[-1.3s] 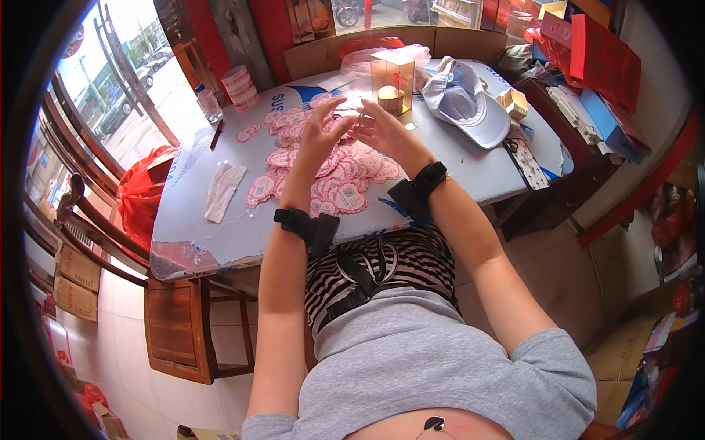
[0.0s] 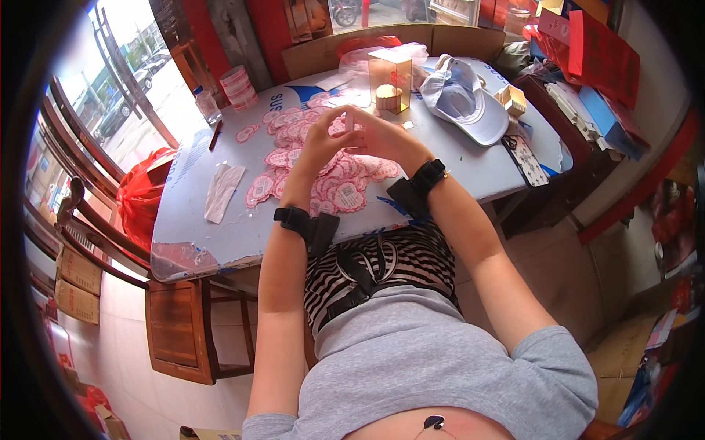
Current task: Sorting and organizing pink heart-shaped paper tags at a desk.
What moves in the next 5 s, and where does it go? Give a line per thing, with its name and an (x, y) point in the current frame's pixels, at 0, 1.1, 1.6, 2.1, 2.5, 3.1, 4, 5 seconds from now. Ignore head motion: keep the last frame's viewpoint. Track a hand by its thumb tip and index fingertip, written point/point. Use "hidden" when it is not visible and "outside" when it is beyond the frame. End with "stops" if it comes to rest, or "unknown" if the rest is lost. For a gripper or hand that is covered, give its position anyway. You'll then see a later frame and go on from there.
stack of pink heart-shaped tags: (350, 123) (362, 118) (360, 118) (350, 125) (357, 114) (359, 112) (352, 124) (348, 121)
pink heart-shaped paper tag: hidden (320, 144) (311, 123) hidden hidden hidden hidden hidden
pink heart-shaped paper tag: hidden hidden hidden hidden hidden (318, 140) (340, 120) hidden
left hand: (361, 133)/(350, 107) (323, 152)/(317, 130) (308, 120)/(305, 113) (351, 126)/(349, 113) (321, 108)/(323, 102) (324, 148)/(313, 129) (336, 131)/(342, 108) (357, 142)/(348, 104)
right hand: (357, 110)/(340, 114) (365, 102)/(358, 105) (363, 102)/(357, 108) (355, 108)/(343, 116) (365, 102)/(351, 111) (369, 100)/(356, 98) (362, 111)/(351, 112) (360, 106)/(338, 112)

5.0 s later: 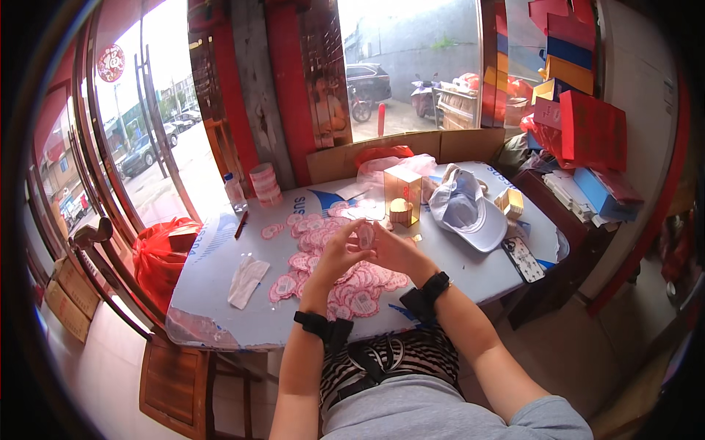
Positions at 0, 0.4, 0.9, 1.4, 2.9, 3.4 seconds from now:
stack of pink heart-shaped tags: (366, 235) (364, 237) (362, 235) (364, 234) (372, 230) (378, 223)
left hand: (372, 255)/(366, 221) (375, 250)/(370, 219) (373, 246)/(367, 220) (374, 248)/(366, 219) (337, 248)/(332, 234) (334, 226)/(332, 218)
right hand: (377, 223)/(357, 227) (374, 224)/(355, 226) (371, 224)/(353, 227) (372, 225)/(352, 227) (378, 218)/(365, 222) (386, 212)/(373, 215)

